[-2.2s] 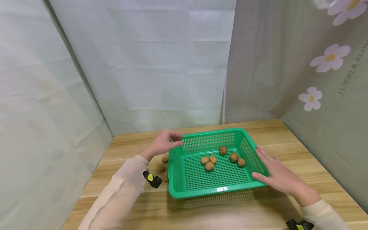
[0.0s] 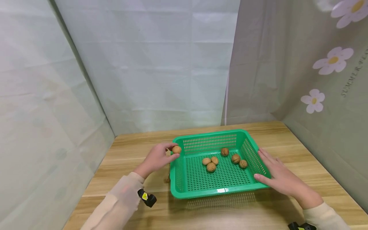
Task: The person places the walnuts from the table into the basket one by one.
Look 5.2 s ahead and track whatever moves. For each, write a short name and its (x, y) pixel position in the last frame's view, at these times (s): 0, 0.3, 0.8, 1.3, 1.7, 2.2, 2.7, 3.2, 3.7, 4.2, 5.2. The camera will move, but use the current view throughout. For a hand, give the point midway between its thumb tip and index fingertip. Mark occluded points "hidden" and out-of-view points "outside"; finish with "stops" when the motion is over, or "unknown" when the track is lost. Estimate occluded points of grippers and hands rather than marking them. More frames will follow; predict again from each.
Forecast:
light brown walnut: (177, 149) (193, 145) (211, 144) (211, 151) (213, 158) (246, 173) stops
pale tan walnut: (167, 179) (167, 179) (167, 179) (167, 179) (167, 179) (167, 179) (167, 179) (167, 179) (167, 179) (167, 177) (163, 171)
left hand: (173, 151) (190, 146) (208, 146) (208, 153) (207, 159) (207, 156) (200, 147) (160, 152) (156, 171) (162, 175) (159, 172)

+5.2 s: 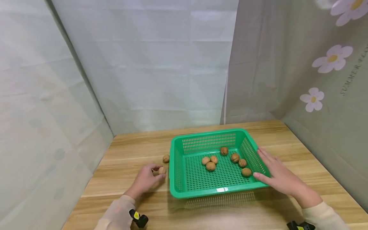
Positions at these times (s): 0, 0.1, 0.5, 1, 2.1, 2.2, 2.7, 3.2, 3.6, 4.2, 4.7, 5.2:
pale tan walnut: (162, 171) (162, 167) (169, 153) (191, 137) (204, 146) (204, 147) (204, 151) (208, 154) (202, 153) stops
left hand: (158, 171) (158, 168) (166, 154) (188, 138) (201, 147) (200, 148) (201, 153) (201, 153) (200, 146) (166, 136) (152, 147) (159, 156)

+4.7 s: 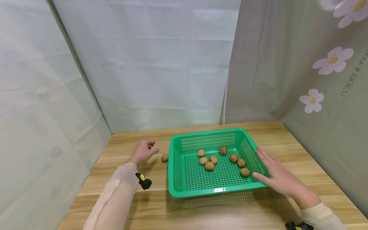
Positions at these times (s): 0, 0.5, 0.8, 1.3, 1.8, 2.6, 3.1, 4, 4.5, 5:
golden brown walnut: (164, 158) (165, 157) (165, 156) (163, 156) (163, 146) (201, 144) (214, 146) (203, 156) (203, 158) (187, 167)
left hand: (151, 146) (158, 154) (160, 158) (159, 157) (158, 147) (196, 147) (209, 148) (198, 159) (198, 161) (199, 156)

